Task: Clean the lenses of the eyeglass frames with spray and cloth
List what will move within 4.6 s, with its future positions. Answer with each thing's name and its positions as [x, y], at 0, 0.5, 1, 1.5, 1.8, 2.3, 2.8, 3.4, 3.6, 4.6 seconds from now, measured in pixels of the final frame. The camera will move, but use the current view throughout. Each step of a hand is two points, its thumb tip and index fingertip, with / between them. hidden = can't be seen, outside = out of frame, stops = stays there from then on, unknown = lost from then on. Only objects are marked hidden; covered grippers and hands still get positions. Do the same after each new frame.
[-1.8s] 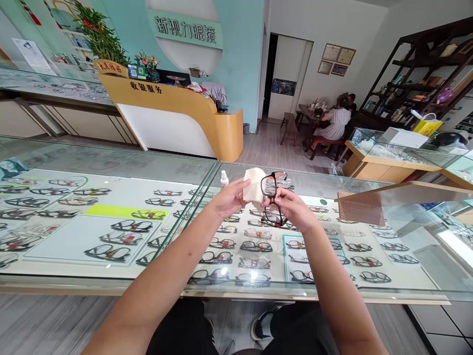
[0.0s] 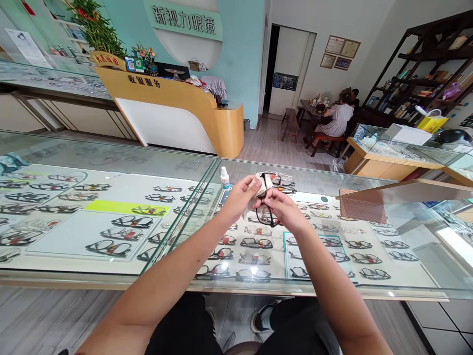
cream cleaning cloth: [261, 185] [256, 192] [255, 196] [256, 189] [254, 194] [257, 188] [257, 188] [255, 190] [254, 193] [254, 194]
left hand: [264, 181]/[262, 185] [266, 190]/[264, 189] [262, 184]/[261, 190] [266, 188]/[260, 190] [262, 184]/[260, 185] [268, 189]/[262, 188] [266, 186]/[260, 190] [265, 187]/[260, 189] [260, 181]/[261, 191] [266, 192]/[265, 188]

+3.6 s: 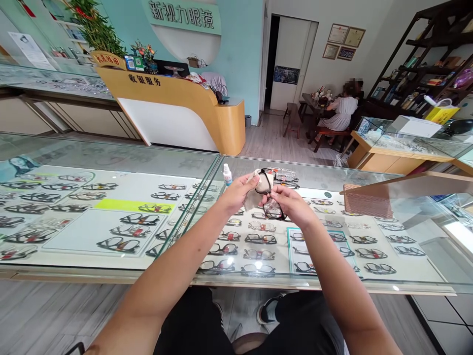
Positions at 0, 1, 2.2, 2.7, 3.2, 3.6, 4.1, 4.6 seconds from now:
black-framed eyeglasses: [268, 195] [271, 195] [266, 198] [283, 180] stops
cream cleaning cloth: [257, 189] [257, 190] [258, 190] [263, 194] [271, 205] [272, 204] [270, 202] [272, 205]
left hand: [262, 177]/[264, 187] [269, 188]/[268, 184] [263, 175]/[260, 187] [265, 176]/[268, 183] [275, 188]/[274, 200] [280, 198]/[282, 194] [282, 195]/[278, 195] [278, 194]/[278, 196]
right hand: [270, 193]/[272, 198] [272, 192]/[274, 197] [265, 195]/[267, 201] [286, 179]/[287, 185] [285, 179]/[286, 185] [285, 179]/[285, 185] [279, 182]/[280, 187] [284, 179]/[284, 186]

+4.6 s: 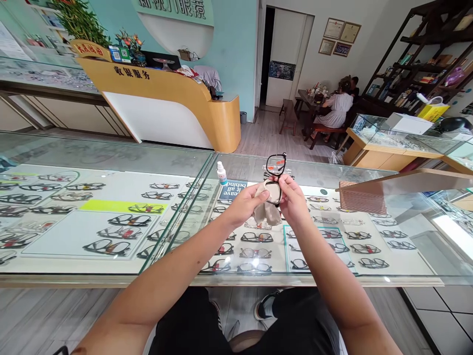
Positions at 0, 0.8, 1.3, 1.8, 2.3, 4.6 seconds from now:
right hand: [278, 178]/[279, 185] [274, 182]/[276, 185] [276, 180]/[277, 185] [274, 182]/[274, 185] [270, 183]/[272, 186] [269, 184]/[270, 187]

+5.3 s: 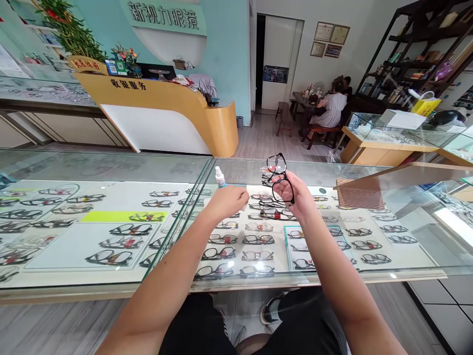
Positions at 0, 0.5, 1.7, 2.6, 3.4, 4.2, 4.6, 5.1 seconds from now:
black-framed eyeglasses: [280, 178] [281, 199] [276, 122] [274, 120] [274, 119] [275, 118] [274, 118] [271, 119]
left hand: [245, 195]/[241, 206] [252, 202]/[252, 164] [263, 138]/[238, 100] [265, 134]/[233, 96] [264, 134]/[228, 104] [262, 134]/[235, 106] [262, 132]/[234, 108] [262, 132]/[226, 103]
right hand: [286, 172]/[281, 178] [283, 189]/[283, 196] [287, 148]/[308, 112] [288, 142]/[313, 113] [290, 138]/[313, 111] [293, 138]/[319, 109] [293, 137]/[317, 107] [294, 136]/[310, 108]

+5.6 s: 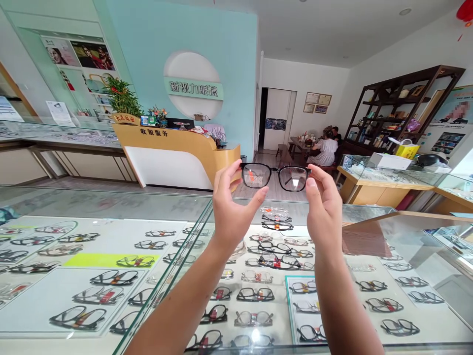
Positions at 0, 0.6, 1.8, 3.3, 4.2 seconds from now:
black-framed eyeglasses: [275, 177] [266, 213] [265, 223] [268, 234] [263, 228]
left hand: [266, 188]/[244, 161] [259, 220]/[240, 200] [260, 230]/[244, 211] [267, 246]/[262, 215] [264, 231]/[263, 231]
right hand: [311, 180]/[308, 166] [298, 215]/[291, 202] [289, 222]/[280, 216] [273, 241]/[271, 241] [267, 239]/[262, 235]

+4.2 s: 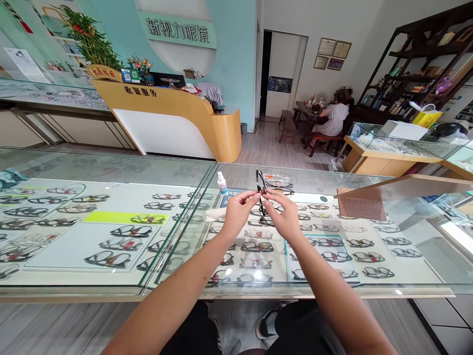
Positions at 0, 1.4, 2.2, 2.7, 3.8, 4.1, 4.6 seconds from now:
black-framed eyeglasses: [262, 192] [273, 199] stops
dark brown-framed eyeglasses: [279, 190] [279, 190] [279, 188] [281, 183] [271, 195] [271, 193] [262, 188]
left hand: [263, 194]/[261, 195] [277, 196]/[276, 199] [277, 190]/[277, 188] [280, 184]/[279, 185] [269, 196]/[265, 196] [269, 197]/[267, 197] [258, 186]/[253, 187]
right hand: [265, 202]/[260, 198] [316, 174]/[319, 194] [310, 181]/[313, 194] [314, 175]/[311, 190] [271, 203]/[278, 199] [272, 203]/[281, 198] [280, 195]/[289, 192]

